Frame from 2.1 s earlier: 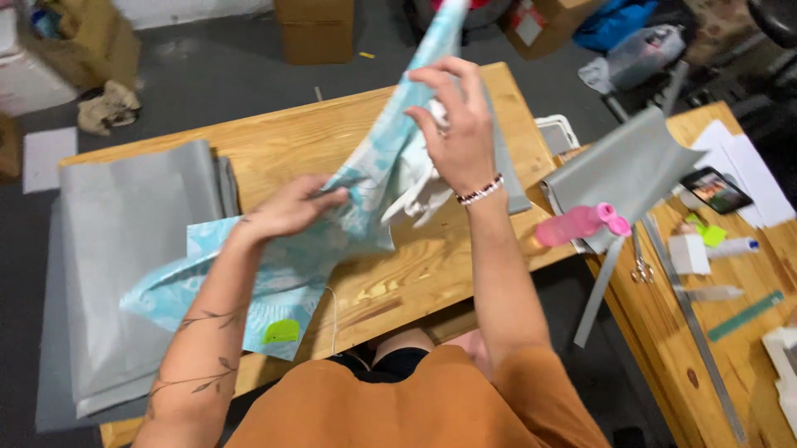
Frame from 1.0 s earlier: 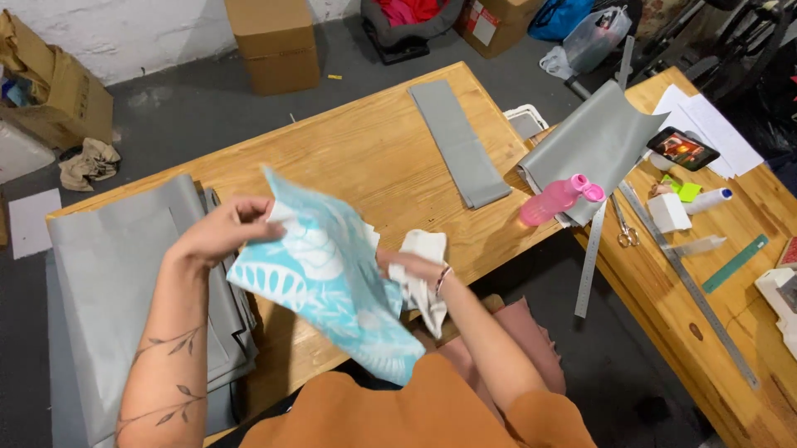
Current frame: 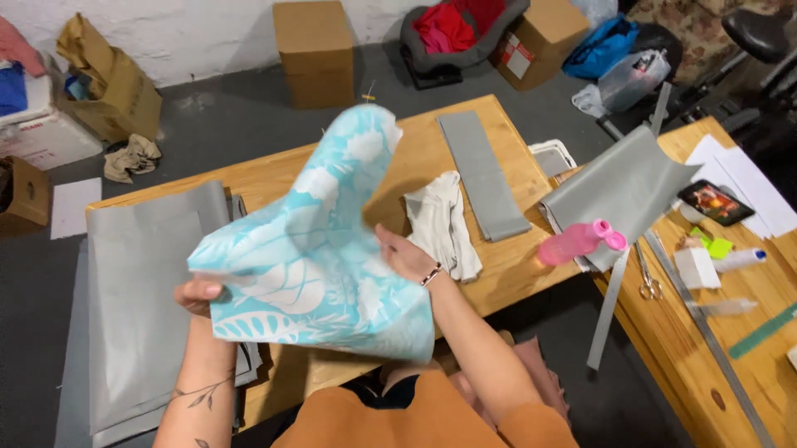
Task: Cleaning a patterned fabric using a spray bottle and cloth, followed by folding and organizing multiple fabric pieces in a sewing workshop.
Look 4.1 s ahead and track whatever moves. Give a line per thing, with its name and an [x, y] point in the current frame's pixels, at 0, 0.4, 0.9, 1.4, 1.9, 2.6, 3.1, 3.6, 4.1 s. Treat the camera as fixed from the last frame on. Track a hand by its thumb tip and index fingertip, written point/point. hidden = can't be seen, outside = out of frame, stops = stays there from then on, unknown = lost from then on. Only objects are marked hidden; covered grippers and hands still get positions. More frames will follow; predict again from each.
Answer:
turquoise leaf-patterned fabric: [318, 255] [363, 187] [372, 218] [347, 95] [348, 271] [339, 278] [339, 273] [344, 274] [564, 125]
left hand: [248, 252]/[261, 222] [249, 162]/[250, 158] [272, 171]/[263, 162] [211, 92]/[191, 89] [298, 315]/[260, 273] [300, 297]/[268, 286] [284, 304]/[273, 306] [307, 282]/[287, 285] [389, 210]/[404, 206]
right hand: [383, 221]/[381, 235] [443, 149]/[445, 147] [462, 145]/[469, 159] [465, 85]/[476, 76] [418, 254]/[418, 224] [394, 244]/[401, 239] [383, 243]/[397, 224] [397, 258]/[407, 237] [622, 162]/[654, 144]

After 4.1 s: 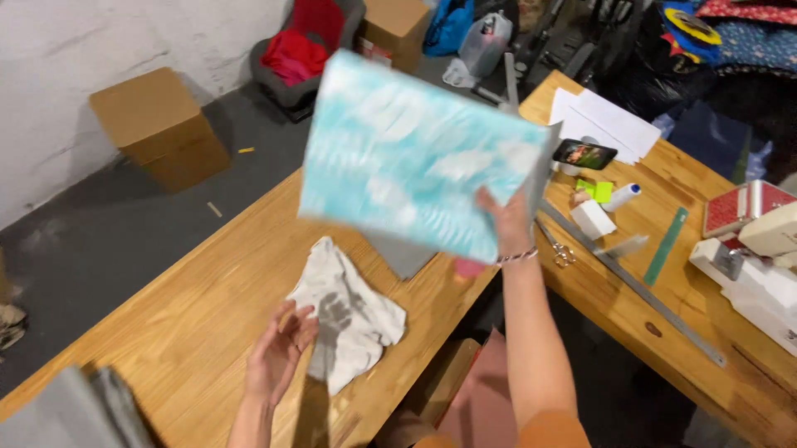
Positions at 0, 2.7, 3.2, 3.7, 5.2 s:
turquoise leaf-patterned fabric: [417, 159] [567, 115] stops
white cleaning cloth: [345, 314] [345, 314] [345, 314] [333, 310] [303, 376]
right hand: [478, 188]/[502, 154] [528, 166]/[521, 160] [385, 272]/[378, 270] [340, 353]/[336, 348] [336, 408]/[324, 376]

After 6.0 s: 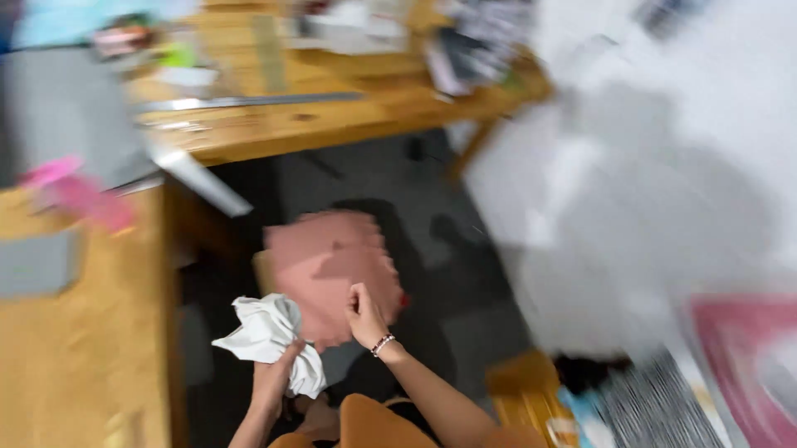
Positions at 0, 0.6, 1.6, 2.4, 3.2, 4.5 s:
white cleaning cloth: [271, 339] [403, 313] [667, 323] hidden hidden hidden
pink plastic bottle: [85, 199] [85, 199] [85, 199] [85, 199] [85, 199] outside
left hand: [300, 342]/[288, 331] [386, 352]/[374, 320] [425, 381]/[420, 363] [244, 377]/[241, 385] outside outside
right hand: [349, 306]/[350, 301] [393, 295]/[391, 294] [427, 292]/[418, 292] [255, 322]/[251, 326] [131, 314]/[130, 311] outside

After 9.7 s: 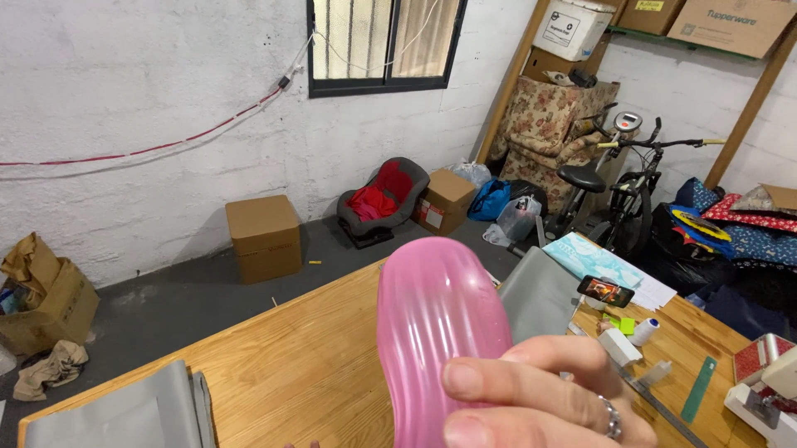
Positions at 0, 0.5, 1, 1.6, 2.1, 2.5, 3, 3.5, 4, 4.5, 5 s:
pink plastic bottle: [442, 342] [443, 412] [402, 340] [465, 347] [639, 384] [652, 386] [624, 381] [624, 381] [624, 381] [624, 381] hidden
right hand: outside/[459, 416] [475, 403]/[431, 379] [382, 357]/[419, 297] [440, 360]/[481, 325] [619, 380]/[677, 393] [637, 383]/[686, 398] [441, 383]/[443, 372] outside outside outside outside

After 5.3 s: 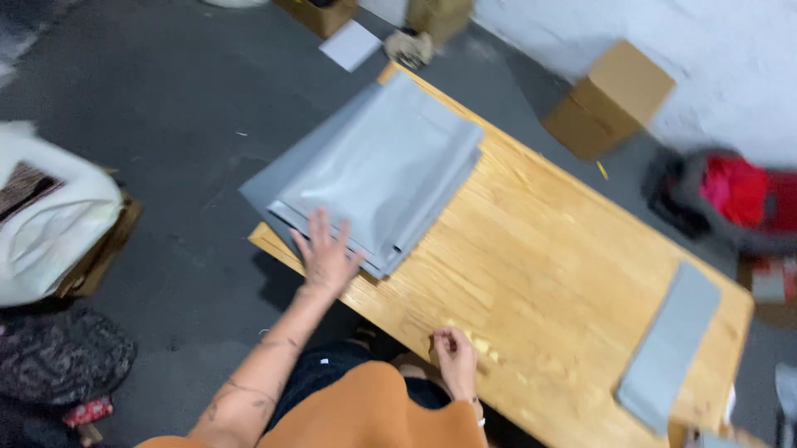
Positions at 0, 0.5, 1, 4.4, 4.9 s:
left hand: [365, 254]/[346, 216] [332, 295]/[338, 296] [169, 386]/[165, 376] outside outside
right hand: [439, 338]/[434, 336] [400, 282]/[395, 286] [229, 261]/[223, 259] outside outside

